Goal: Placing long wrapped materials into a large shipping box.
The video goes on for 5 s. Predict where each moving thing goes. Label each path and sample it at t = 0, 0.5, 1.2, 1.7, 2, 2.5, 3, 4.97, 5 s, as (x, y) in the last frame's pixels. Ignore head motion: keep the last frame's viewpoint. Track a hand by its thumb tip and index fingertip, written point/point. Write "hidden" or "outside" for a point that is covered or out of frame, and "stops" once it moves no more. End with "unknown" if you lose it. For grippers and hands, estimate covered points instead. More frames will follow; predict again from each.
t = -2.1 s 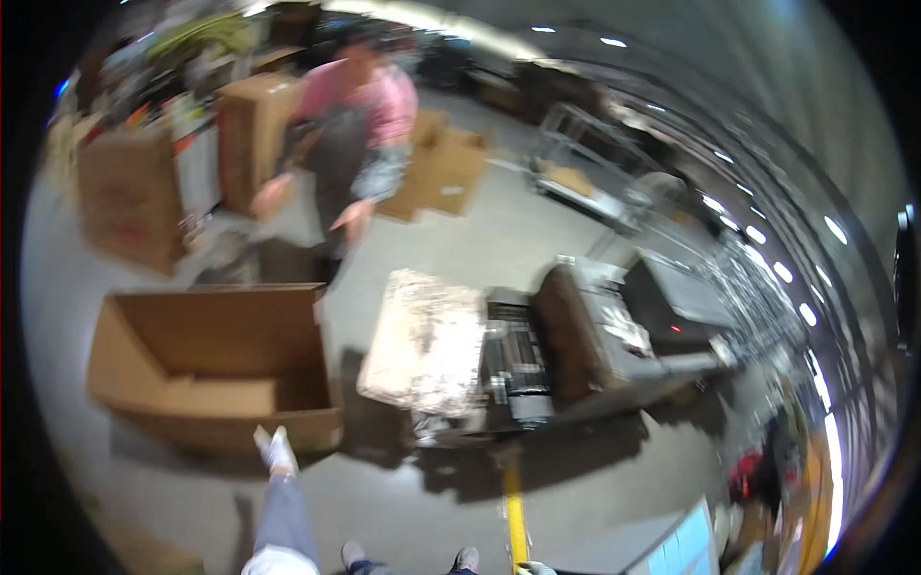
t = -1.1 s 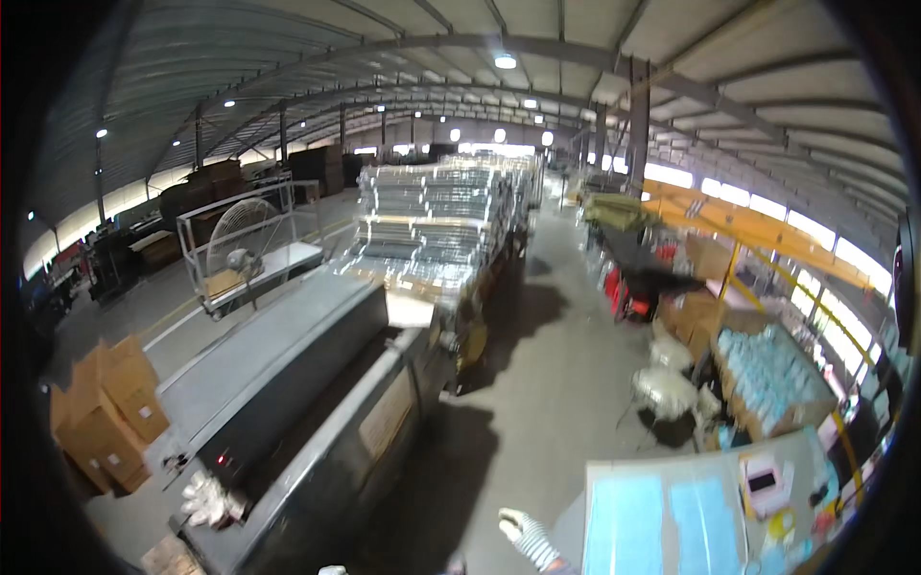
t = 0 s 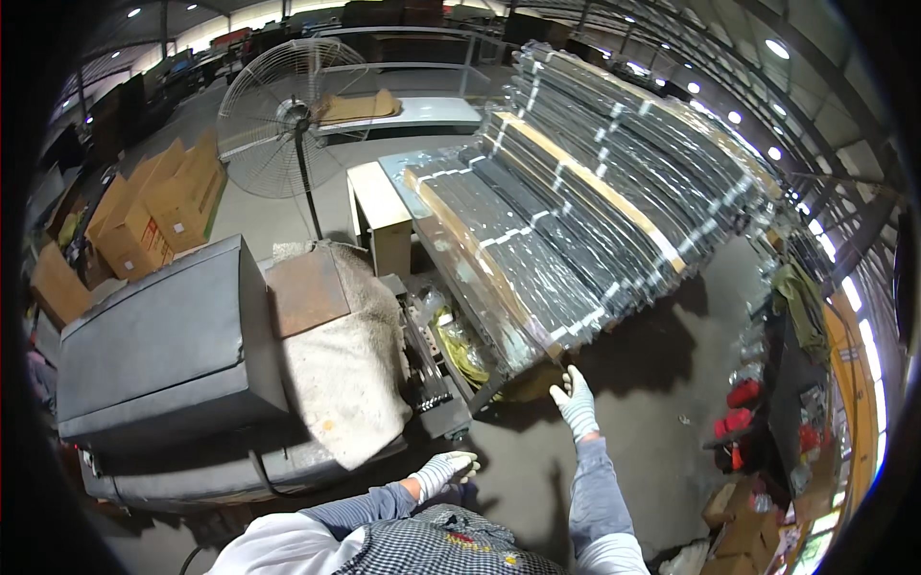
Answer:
long plastic-wrapped bundle with tan face: (479, 263) (469, 279) (460, 303) (465, 332) (477, 367) (455, 418) (439, 409) hidden hidden
long plastic-wrapped bundle with tan face: (502, 252) (502, 252) (492, 266) (511, 303) (516, 332) (486, 372) (458, 362) hidden hidden
long plastic-wrapped bundle with tan face: hidden (515, 244) (515, 244) (515, 244) (515, 244) (515, 244) (515, 244) (525, 322) (524, 325)
long plastic-wrapped bundle with tan face: hidden (530, 236) (530, 236) (530, 236) (530, 236) (530, 236) (530, 236) (529, 312) (525, 315)
left hand: (470, 459)/(477, 458) (512, 376)/(515, 379) (538, 361)/(503, 356) (544, 357)/(535, 371) (574, 403)/(560, 411) (499, 394)/(499, 396) (471, 392)/(476, 388) (560, 355)/(549, 363) (561, 354)/(549, 360)
right hand: (552, 391)/(569, 368) (538, 374)/(549, 351) (561, 363)/(564, 345) (584, 396)/(586, 372) (597, 403)/(597, 375) (568, 384)/(554, 350) (549, 365)/(528, 327) (593, 390)/(601, 351) (590, 389)/(596, 350)

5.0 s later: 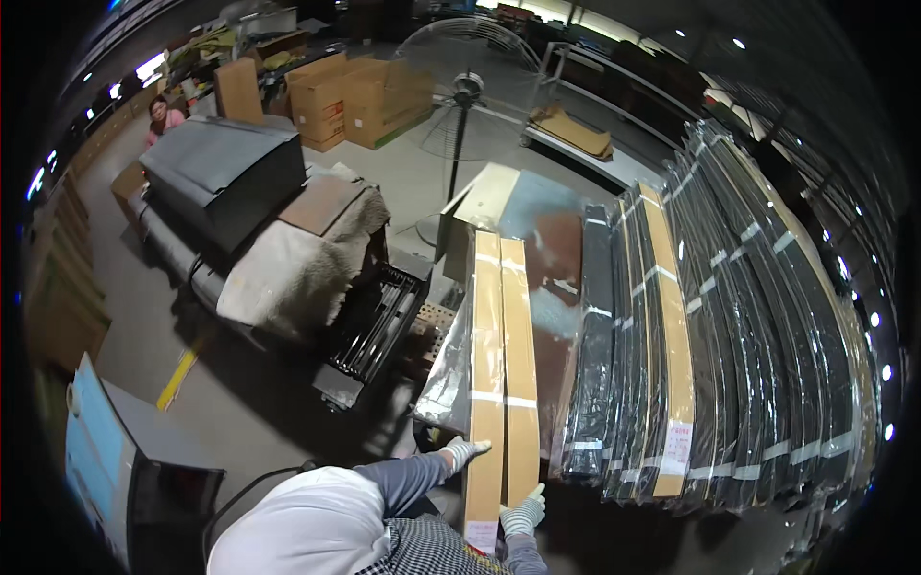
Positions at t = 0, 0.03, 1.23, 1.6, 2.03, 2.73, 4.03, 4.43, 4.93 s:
long plastic-wrapped bundle with tan face: (486, 388) (482, 388) (379, 387) (391, 354) (390, 334) hidden hidden hidden hidden
long plastic-wrapped bundle with tan face: (521, 391) (516, 389) (415, 373) (424, 332) (410, 306) hidden hidden hidden hidden
long plastic-wrapped bundle with tan face: (596, 323) (596, 323) (596, 323) (596, 323) (593, 330) (496, 353) (386, 400) (370, 364) (386, 332)
long plastic-wrapped bundle with tan face: hidden hidden hidden hidden hidden (556, 357) (423, 382) (418, 357) (409, 309)
left hand: (485, 447)/(478, 445) (485, 446)/(480, 443) (397, 403)/(408, 397) (363, 340)/(376, 344) (463, 408)/(468, 420) (469, 474)/(473, 475) (410, 416)/(421, 417) (401, 378)/(417, 390) (353, 326)/(372, 335)
right hand: (494, 509)/(544, 488) (492, 506)/(541, 484) (462, 418)/(469, 384) (457, 365)/(475, 333) (551, 455)/(596, 439) (533, 502)/(534, 473) (463, 439)/(476, 397) (454, 405)/(466, 362) (451, 328)/(463, 295)

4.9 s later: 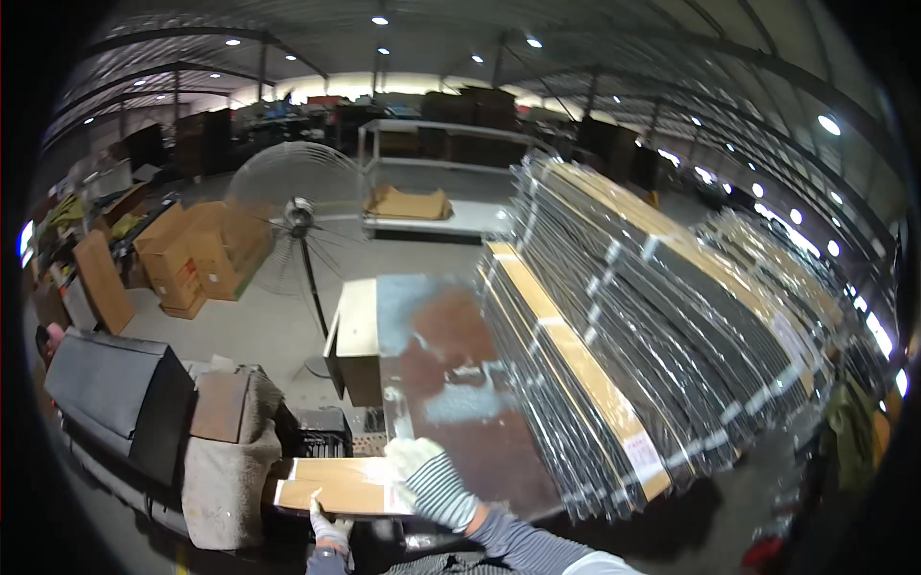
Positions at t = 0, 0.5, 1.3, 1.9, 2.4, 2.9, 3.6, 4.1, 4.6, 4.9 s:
long plastic-wrapped bundle with tan face: (566, 345) (576, 355) (468, 435) (435, 498) (395, 541) (375, 528) (366, 489) (335, 497) hidden hidden
long plastic-wrapped bundle with tan face: hidden hidden (534, 412) (480, 490) (436, 520) (411, 511) (409, 473) (409, 473) hidden hidden
long plastic-wrapped bundle with tan face: hidden hidden (553, 388) (553, 388) (553, 388) (553, 388) (553, 388) (515, 397) (445, 438) (462, 467)
long plastic-wrapped bundle with tan face: hidden hidden hidden hidden hidden hidden hidden (554, 402) (519, 386) (488, 449)
left hand: (309, 499)/(328, 497) (495, 486)/(505, 493) (490, 522)/(496, 528) (479, 524)/(486, 529) (428, 504)/(437, 505) (371, 496)/(379, 493) (396, 505)/(389, 496) (513, 485)/(519, 492) (470, 524)/(475, 520) (483, 532)/(486, 528)
right hand: (398, 483)/(391, 452) (614, 487)/(642, 457) (543, 539)/(561, 500) (542, 556)/(546, 541) (452, 532)/(429, 494) (417, 515)/(412, 508) (546, 468)/(564, 444) (541, 518)/(566, 485) (534, 505)/(563, 476) (545, 551)/(554, 535)

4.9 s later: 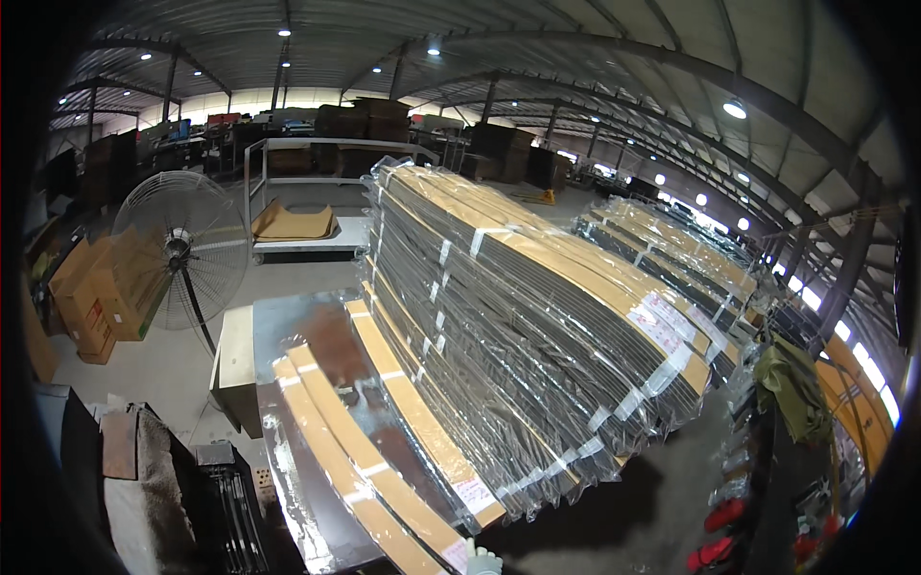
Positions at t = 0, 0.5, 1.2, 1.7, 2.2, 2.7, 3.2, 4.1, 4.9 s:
long plastic-wrapped bundle with tan face: (353, 489) (325, 517) (329, 567) (294, 573) (253, 563) (251, 547) (250, 518) hidden hidden
long plastic-wrapped bundle with tan face: (371, 469) (346, 499) (350, 546) (290, 541) (270, 541) (253, 509) (239, 489) hidden hidden
long plastic-wrapped bundle with tan face: (413, 405) (413, 405) (413, 405) (413, 405) (413, 405) (413, 405) (412, 396) (350, 419) (258, 491)
long plastic-wrapped bundle with tan face: hidden hidden hidden hidden hidden hidden hidden (394, 405) (280, 479)
left hand: (383, 553)/(387, 548) (377, 549)/(382, 547) outside (297, 574)/(306, 568) (243, 571)/(255, 566) (217, 542)/(235, 534) (344, 529)/(353, 539) (397, 546)/(402, 542) (363, 529)/(365, 523)
right hand: (454, 566)/(459, 550) (460, 574)/(460, 553) (474, 570)/(452, 544) (367, 564)/(338, 531) (315, 556)/(282, 523) (275, 522)/(263, 504) (472, 517)/(495, 485) (442, 533)/(450, 521) outside/(453, 552)

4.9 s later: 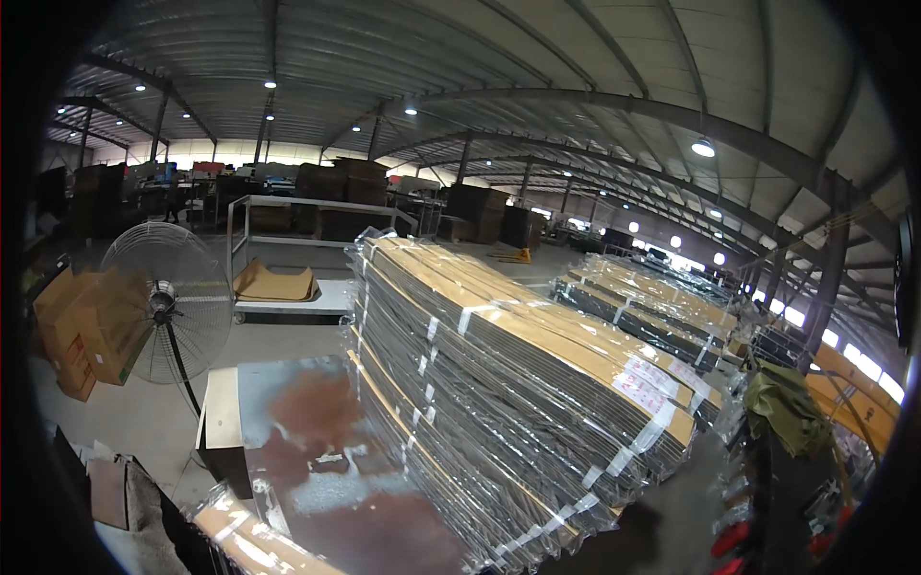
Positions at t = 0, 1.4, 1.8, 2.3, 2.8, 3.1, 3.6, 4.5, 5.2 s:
long plastic-wrapped bundle with tan face: (252, 553) outside (263, 568) outside hidden hidden hidden hidden hidden
long plastic-wrapped bundle with tan face: (276, 543) (240, 556) outside outside hidden hidden hidden hidden hidden
long plastic-wrapped bundle with tan face: (497, 321) (497, 321) (497, 321) (395, 400) (329, 517) (346, 553) outside outside outside
long plastic-wrapped bundle with tan face: hidden hidden hidden (504, 355) (384, 417) (369, 526) (361, 559) outside outside
left hand: outside outside (335, 560)/(349, 562) (376, 504)/(413, 494) (369, 573)/(378, 573) outside outside outside outside
right hand: outside (306, 563)/(294, 546) (662, 432)/(689, 399) (606, 466)/(631, 420) (457, 557)/(477, 513) outside outside outside outside/(296, 573)

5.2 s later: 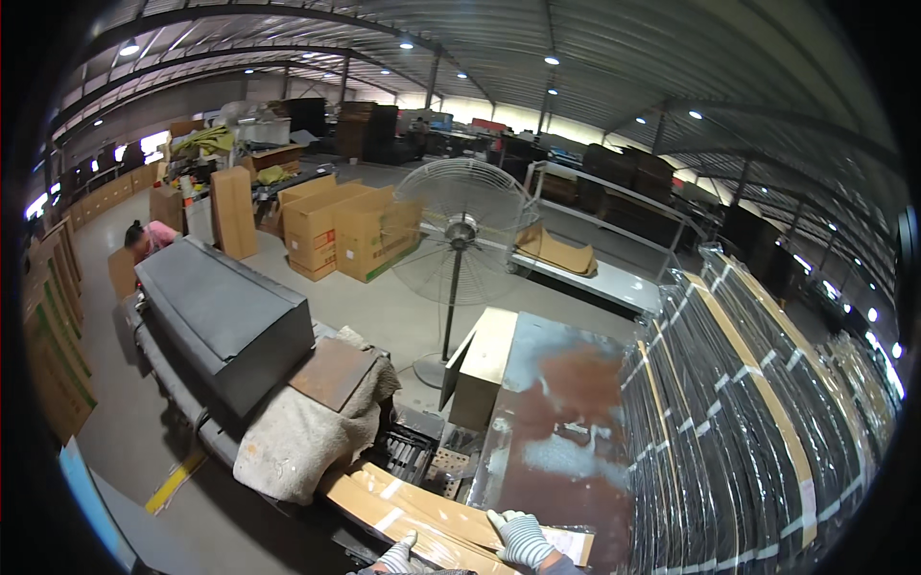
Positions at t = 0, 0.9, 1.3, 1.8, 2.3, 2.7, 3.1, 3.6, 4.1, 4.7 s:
long plastic-wrapped bundle with tan face: (410, 535) (450, 502) hidden hidden hidden hidden hidden hidden hidden hidden
long plastic-wrapped bundle with tan face: (432, 507) (454, 473) hidden hidden hidden hidden hidden hidden hidden hidden
long plastic-wrapped bundle with tan face: (802, 359) (817, 370) (722, 395) (570, 463) (514, 530) (478, 544) (449, 558) (428, 542) (424, 509) (439, 493)
long plastic-wrapped bundle with tan face: (763, 391) (763, 391) (774, 415) (679, 404) (540, 509) (505, 525) (471, 536) (458, 519) (446, 491) (444, 464)
left hand: (409, 533)/(435, 543) (593, 511)/(598, 521) (667, 479)/(692, 491) (575, 523)/(578, 520) outside outside (452, 557)/(469, 558) (430, 538)/(453, 541) (387, 500)/(416, 495) (529, 514)/(537, 524)

